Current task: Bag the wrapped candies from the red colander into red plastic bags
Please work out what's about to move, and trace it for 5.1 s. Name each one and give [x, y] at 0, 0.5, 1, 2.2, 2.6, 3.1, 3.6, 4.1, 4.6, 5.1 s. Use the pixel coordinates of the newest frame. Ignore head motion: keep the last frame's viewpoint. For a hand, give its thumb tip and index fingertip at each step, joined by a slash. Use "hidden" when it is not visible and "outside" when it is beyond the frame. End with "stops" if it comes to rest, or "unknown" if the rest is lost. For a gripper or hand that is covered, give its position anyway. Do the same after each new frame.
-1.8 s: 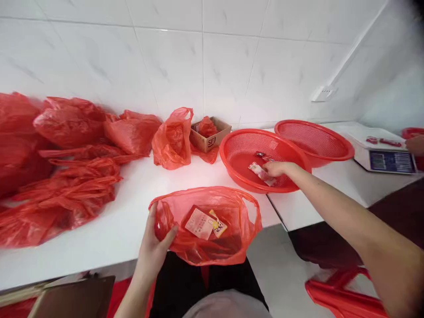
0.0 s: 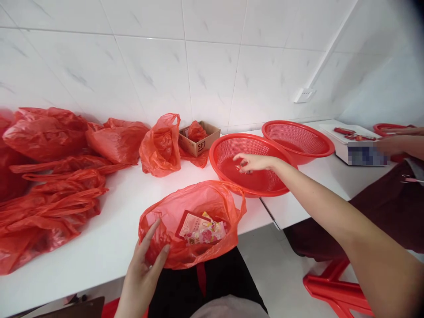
red plastic bag: [191, 225] [191, 228] [190, 226] [193, 228] [191, 234] [192, 234] [161, 235] [155, 207] [161, 241] [151, 230]
red candy packet with white print: [241, 166] [213, 189] [199, 222] [199, 222] [199, 222] [199, 222] hidden hidden hidden hidden
left hand: [167, 242]/[158, 220] [163, 247]/[153, 223] [164, 248]/[154, 224] [164, 238]/[153, 218] [164, 237]/[153, 218] [147, 257]/[143, 246] [24, 161]/[32, 157] [62, 158]/[76, 153] [166, 179]/[151, 194] [161, 200]/[169, 206]
right hand: [241, 173]/[233, 163] [205, 205]/[202, 190] [213, 167]/[207, 157] [224, 187]/[218, 166] [246, 217]/[230, 208] [232, 215]/[239, 195] [244, 141]/[248, 121] [203, 125]/[199, 101] [143, 173]/[123, 160] [157, 197]/[149, 191]

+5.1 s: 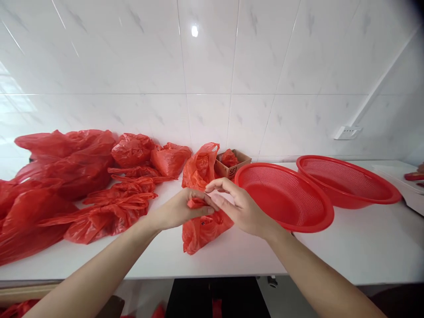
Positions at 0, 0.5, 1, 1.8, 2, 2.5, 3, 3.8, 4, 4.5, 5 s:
red plastic bag: [205, 228] [211, 240] [204, 235] [205, 223] [206, 224] [202, 223] [201, 224] [153, 241] [107, 245] [101, 246] [92, 252]
left hand: [212, 208]/[216, 214] [199, 206]/[207, 205] [172, 227]/[177, 233] [194, 208]/[192, 211] [196, 209]/[192, 210] [177, 208]/[179, 218] [165, 215]/[165, 222] [149, 226]/[150, 227] [111, 234]/[109, 230] [98, 234]/[106, 222] [198, 206]/[202, 195]
right hand: [214, 203]/[208, 198] [214, 204]/[213, 214] [231, 209]/[227, 216] [218, 206]/[216, 207] [219, 206]/[217, 207] [229, 203]/[226, 207] [232, 201]/[230, 207] [226, 200]/[227, 204] [225, 202]/[226, 204] [225, 204]/[226, 206] [216, 217]/[214, 219]

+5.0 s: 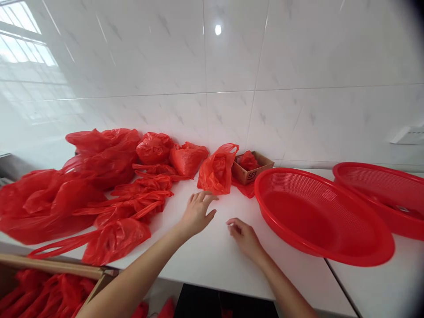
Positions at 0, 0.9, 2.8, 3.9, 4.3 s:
red plastic bag: hidden hidden [216, 220] [195, 239] [196, 236]
red bag stuffed with spare bags: [217, 171] [217, 182] [220, 184] [205, 172] [207, 174]
left hand: [213, 209]/[218, 197] [203, 206]/[207, 201] [211, 198]/[207, 187] [176, 260]/[181, 264] [182, 248]/[182, 239]
right hand: [232, 223]/[229, 224] [216, 189]/[215, 189] [244, 249]/[249, 261] [219, 169]/[222, 160] [210, 192]/[212, 176]

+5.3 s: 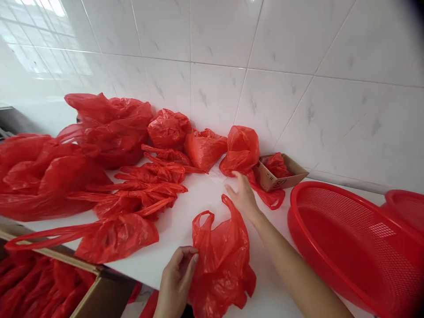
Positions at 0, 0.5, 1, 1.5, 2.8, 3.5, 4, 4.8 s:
red plastic bag: [222, 261] [228, 303] [268, 254] [253, 260] outside [283, 312] [266, 245] [281, 286]
red plastic colander: [358, 252] [358, 252] [358, 252] [358, 252] outside outside stops
red plastic colander: [405, 212] [405, 212] [405, 212] [405, 212] outside [369, 251] [380, 260] [380, 260]
red packet with gold lettering: hidden hidden hidden hidden outside outside outside [366, 241]
left hand: [197, 254]/[196, 251] [189, 251]/[188, 248] [263, 278]/[265, 273] [202, 222]/[221, 207] [377, 307]/[393, 269] [245, 252]/[242, 230] [242, 222]/[240, 196] [243, 237]/[244, 203]
right hand: [228, 184]/[231, 171] outside/[252, 310] [266, 275]/[254, 268] outside/[261, 284] outside [374, 306]/[345, 282] unknown

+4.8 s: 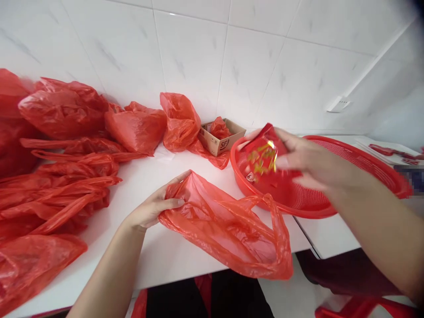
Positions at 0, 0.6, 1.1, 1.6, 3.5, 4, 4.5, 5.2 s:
red plastic bag: [225, 226] [200, 221] [208, 204] [210, 213] [205, 211] [199, 212] [199, 213] [195, 208]
red packet with gold lettering: [265, 159] [222, 183] [199, 196] stops
red polka-dot candy packet: hidden hidden hidden [254, 179] [187, 215] stops
left hand: [184, 202]/[187, 172] [177, 207]/[187, 177] [165, 192]/[169, 167] [179, 218]/[192, 181] [179, 213]/[180, 169] [178, 216]/[184, 171] [179, 215]/[186, 173] [176, 211]/[179, 169]
right hand: [267, 169]/[243, 151] [230, 226]/[203, 208] [268, 196]/[244, 173] [255, 186]/[246, 176] [222, 174]/[218, 171] unknown

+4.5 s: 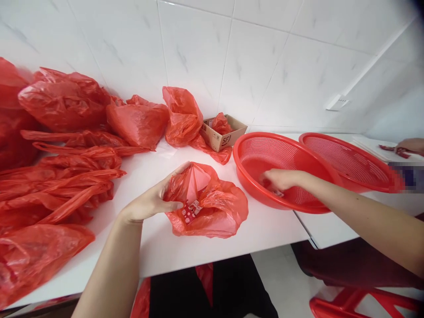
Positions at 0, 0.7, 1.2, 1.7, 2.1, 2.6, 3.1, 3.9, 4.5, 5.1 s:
red plastic bag: [205, 203] [201, 198] [202, 197] [200, 195] [198, 195] [198, 193] [192, 206] [212, 220] [186, 253] [207, 232]
red plastic colander: [287, 172] [287, 172] [287, 172] [287, 172] [289, 179] [285, 163] stops
small orange-red wrapped candy: [271, 178] [271, 178] [265, 153] hidden hidden hidden hidden hidden hidden hidden
left hand: [186, 204]/[192, 165] [183, 200]/[185, 160] [183, 199]/[184, 159] [182, 195]/[179, 156] [184, 194]/[184, 160] [169, 194]/[161, 175] [118, 216]/[114, 222] unknown

